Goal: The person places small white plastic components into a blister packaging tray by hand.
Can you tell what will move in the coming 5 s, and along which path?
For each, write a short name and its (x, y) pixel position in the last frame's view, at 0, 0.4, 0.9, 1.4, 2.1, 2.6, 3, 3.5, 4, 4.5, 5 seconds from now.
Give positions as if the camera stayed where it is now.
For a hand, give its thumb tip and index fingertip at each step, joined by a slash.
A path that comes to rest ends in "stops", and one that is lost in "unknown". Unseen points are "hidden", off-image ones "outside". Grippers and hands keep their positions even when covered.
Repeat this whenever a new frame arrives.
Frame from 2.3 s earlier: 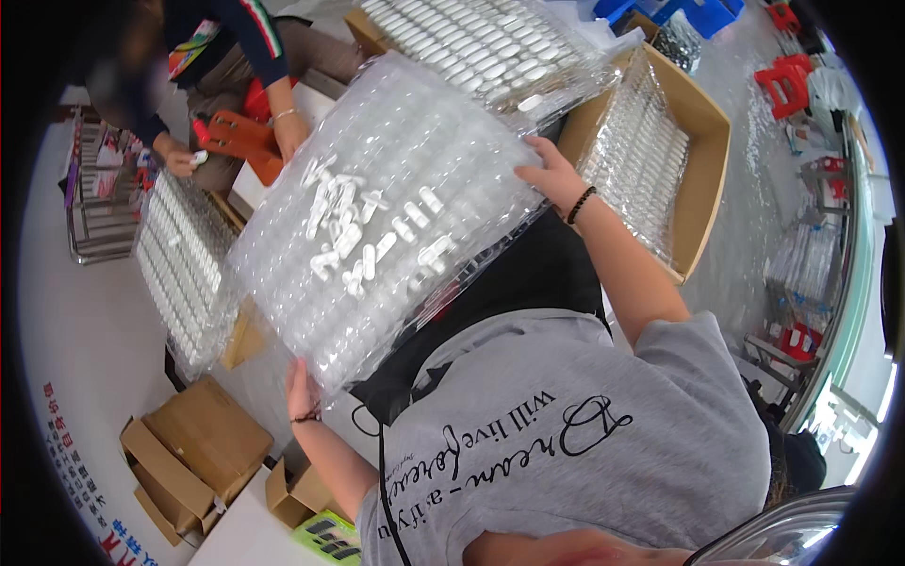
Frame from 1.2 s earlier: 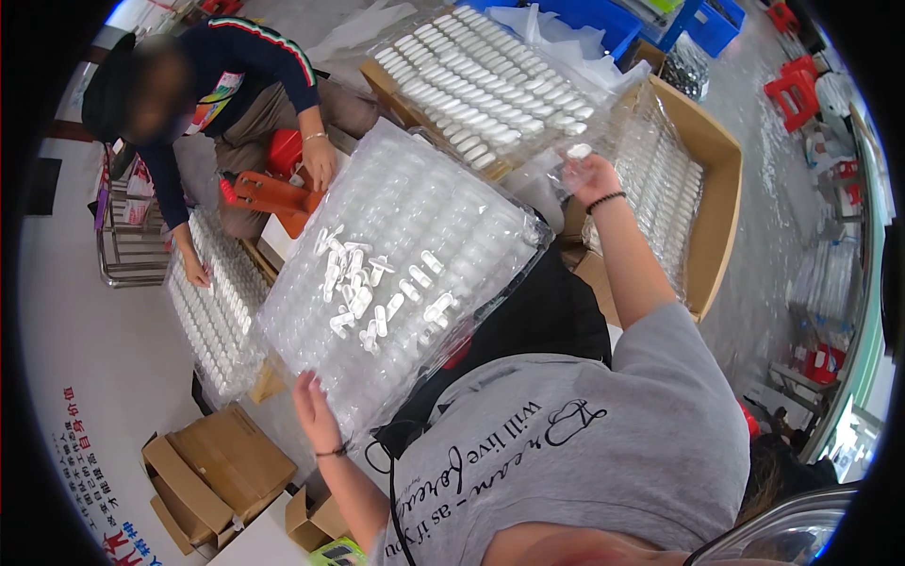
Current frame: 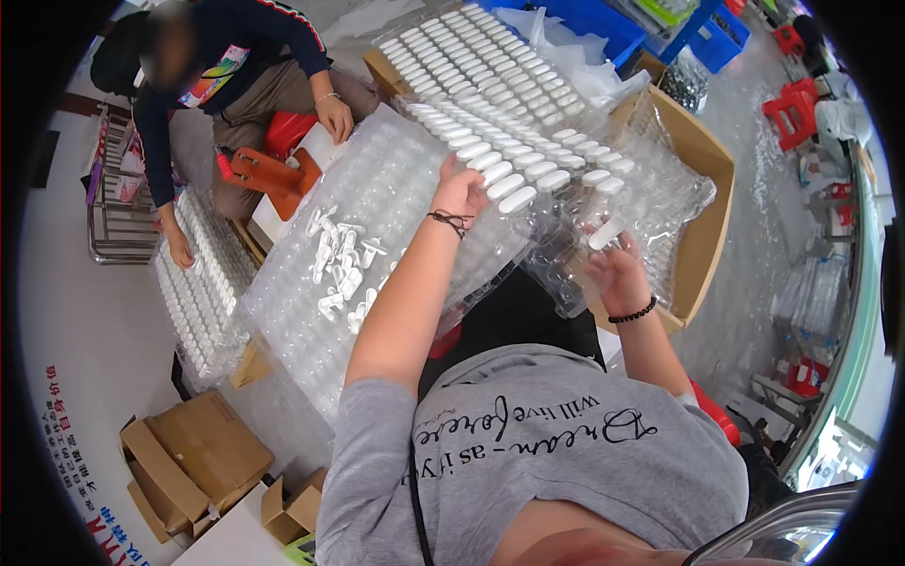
clear blister tray partly filled with white parts: (549, 173) (531, 186) (373, 287) (354, 307) (323, 320) (324, 322) (328, 317) (334, 309) (358, 285) (349, 299) (356, 296)
left hand: (479, 176)/(459, 153) (455, 229)/(448, 189) (274, 395)/(293, 353) (257, 388)/(277, 370) (270, 373)/(266, 348) (269, 395)/(258, 363) (267, 393)/(262, 385) (263, 351)/(254, 349) (312, 291)/(298, 294) (284, 337)/(275, 336) (274, 317)/(269, 314)
right hand: (606, 260)/(608, 221) (633, 294)/(639, 228) (560, 272)/(523, 222) (465, 182)/(472, 187) (348, 267)/(360, 205) (392, 246)/(397, 192) (443, 212)/(420, 171) (417, 231)/(395, 192) (425, 233)/(402, 191) (433, 228)/(413, 185) (431, 223)/(418, 181)

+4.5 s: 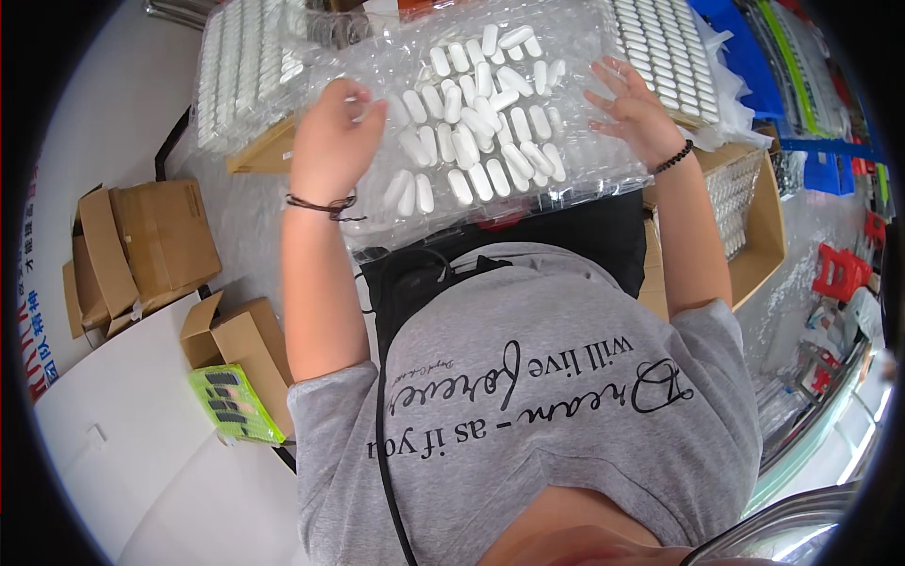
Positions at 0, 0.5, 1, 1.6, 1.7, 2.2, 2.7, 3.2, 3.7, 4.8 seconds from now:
clear blister tray partly filled with white parts: (481, 113) (483, 116) (462, 113) (498, 111) (502, 112) (511, 108) (513, 109) (482, 108) (470, 94) (436, 50)
left hand: (383, 106)/(365, 102) (384, 79)/(369, 77) (277, 247)/(304, 201) (441, 169)/(383, 98) (468, 165)/(416, 83) (461, 191)/(422, 105) (463, 212)/(436, 125) (310, 208)/(312, 155) (310, 159)/(310, 136) (287, 175)/(265, 147)
right hand: (614, 111)/(606, 66) (612, 106)/(609, 66) (635, 104)/(625, 67) (606, 93)/(603, 59) (605, 93)/(603, 60) (607, 96)/(608, 64) (605, 97)/(609, 70) (638, 101)/(633, 76) (659, 108)/(644, 57) (636, 86)/(641, 42)

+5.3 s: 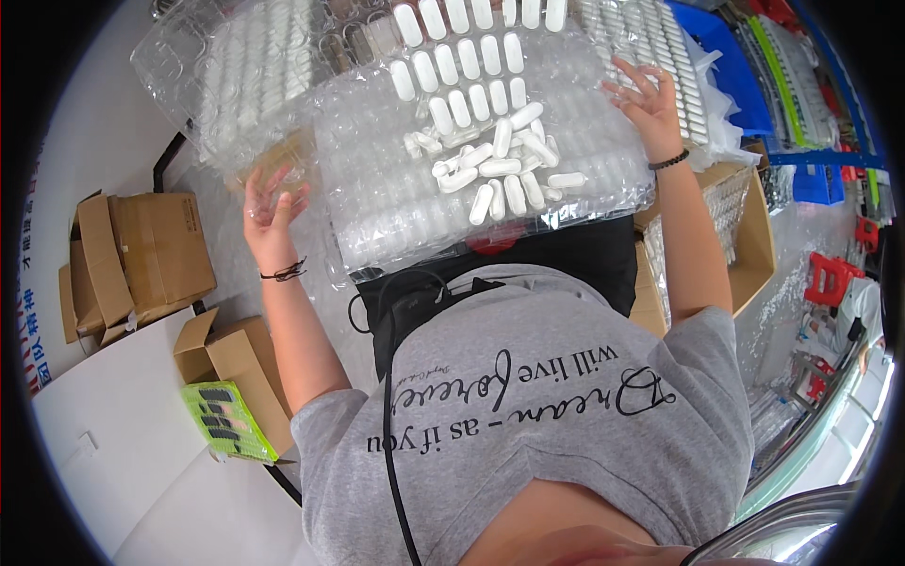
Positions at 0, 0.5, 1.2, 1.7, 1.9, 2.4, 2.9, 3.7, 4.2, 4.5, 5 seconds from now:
clear blister tray partly filled with white parts: (424, 74) (410, 61) (420, 59) (541, 82) (628, 133) (684, 190) (673, 140) (651, 84) stops
white oval plastic component: hidden hidden hidden hidden hidden hidden hidden hidden (442, 173) (440, 164) (422, 153)
left hand: (287, 196)/(261, 171) (305, 199)/(274, 179) (277, 188)/(251, 162) (315, 115)/(315, 77) (473, 125)/(468, 87) (598, 110)/(587, 93) (776, 363)/(820, 306) (454, 190)/(468, 158) (426, 173)/(426, 153) (421, 166)/(421, 152) (412, 155)/(413, 143)
right hand: (625, 106)/(638, 71) (615, 109)/(636, 89) (639, 93)/(655, 62) (754, 158)/(752, 118) (778, 239)/(782, 202) (729, 316)/(743, 295) (690, 238)/(703, 237) (678, 150)/(684, 148) (503, 147)/(492, 120) (447, 144)/(436, 129) (428, 152)/(432, 139)

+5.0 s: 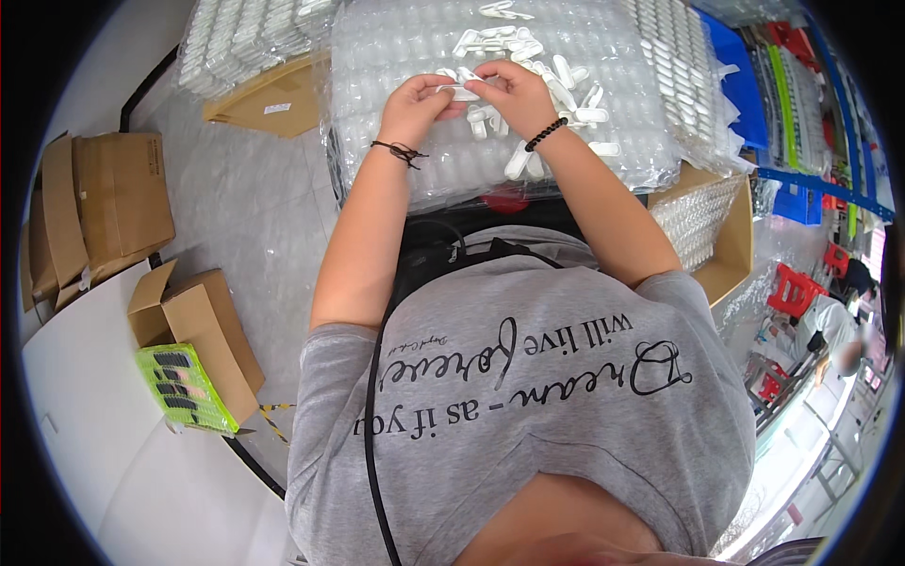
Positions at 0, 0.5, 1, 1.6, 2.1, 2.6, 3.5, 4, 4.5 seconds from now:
white oval plastic component: (458, 92) (466, 100) (466, 99) (460, 98) (450, 93) (446, 94) (428, 121) (430, 125) (433, 128)
white oval plastic component: hidden hidden hidden hidden hidden hidden hidden (471, 112) (448, 101)
left hand: (446, 92)/(447, 80) (458, 95)/(467, 92) (459, 96)/(467, 90) (446, 85)/(459, 77) (444, 94)/(449, 79) (437, 91)/(446, 76) (442, 89)/(438, 93) (471, 115)/(474, 111) (452, 105)/(465, 81)
right hand: (469, 91)/(474, 79) (475, 110)/(466, 96) (475, 108)/(472, 97) (494, 91)/(486, 87) (458, 103)/(454, 93) (455, 102)/(452, 95) (494, 112)/(481, 97) (468, 90)/(470, 82) (485, 127)/(486, 118)

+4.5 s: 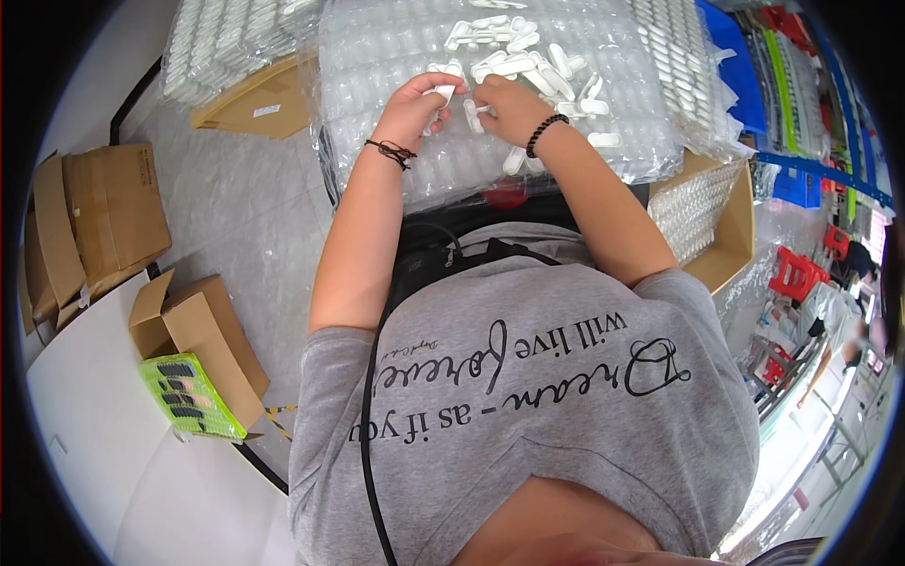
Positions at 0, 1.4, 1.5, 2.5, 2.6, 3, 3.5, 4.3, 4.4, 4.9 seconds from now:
stack of empty clear blister trays: (495, 85) (495, 85) (495, 85) (495, 85) (495, 85) (494, 91) (493, 124) (498, 112) (497, 112) (493, 145)
white oval plastic component: (428, 125) (432, 98) (432, 97) (430, 102) (429, 114) (438, 122) (423, 120) hidden hidden hidden
white oval plastic component: (443, 96) (456, 92) (457, 93) (455, 101) (454, 102) (461, 113) (451, 112) hidden hidden hidden
white oval plastic component: hidden hidden hidden hidden hidden hidden hidden hidden (508, 79) (505, 111)
left hand: (447, 100)/(460, 74) (459, 99)/(463, 87) (459, 97)/(464, 86) (454, 102)/(461, 89) (451, 99)/(462, 89) (453, 110)/(468, 105) (460, 91)/(470, 101) (500, 63)/(501, 48) (506, 90)/(504, 73) (499, 126)/(498, 113)
right hand: (482, 122)/(483, 112) (469, 99)/(463, 89) (469, 98)/(463, 88) (468, 110)/(460, 101) (483, 100)/(473, 91) (634, 94)/(651, 96) (644, 145)/(642, 144) (639, 129)/(646, 128) (638, 122)/(655, 114) (532, 117)/(527, 103)

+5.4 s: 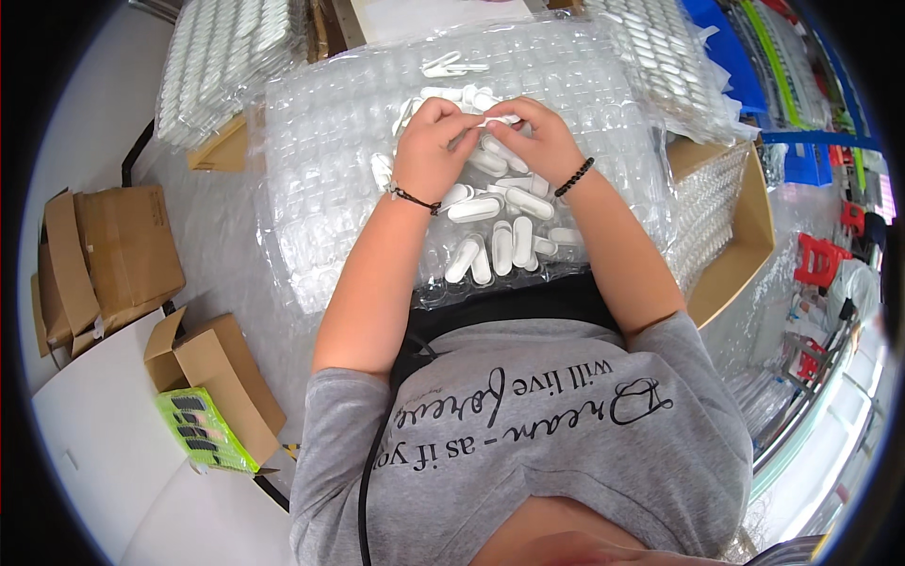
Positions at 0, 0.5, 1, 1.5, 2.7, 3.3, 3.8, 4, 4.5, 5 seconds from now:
white oval plastic component: (495, 122) (487, 134) (503, 108) (488, 132) (473, 121) (414, 122) (434, 145) (435, 144) (436, 140) (443, 144)
white oval plastic component: hidden hidden hidden hidden hidden (514, 134) (461, 111) (469, 95) (461, 94) (470, 120)
white oval plastic component: hidden hidden hidden hidden hidden hidden hidden hidden (504, 83) (489, 96)
left hand: (475, 138)/(478, 123) (478, 123)/(485, 107) (483, 123)/(485, 113) (478, 117)/(482, 99) (460, 123)/(481, 108) (404, 93)/(415, 81) (452, 94)/(459, 86) (439, 87)/(447, 79) (444, 90)/(460, 87) (464, 96)/(472, 99)
right hand: (493, 132)/(490, 117) (503, 135)/(494, 126) (523, 108)/(525, 99) (507, 123)/(510, 115) (493, 132)/(496, 117) (499, 143)/(499, 124) (482, 87)/(475, 84) (491, 83)/(481, 75) (507, 78)/(504, 62) (487, 99)/(488, 90)

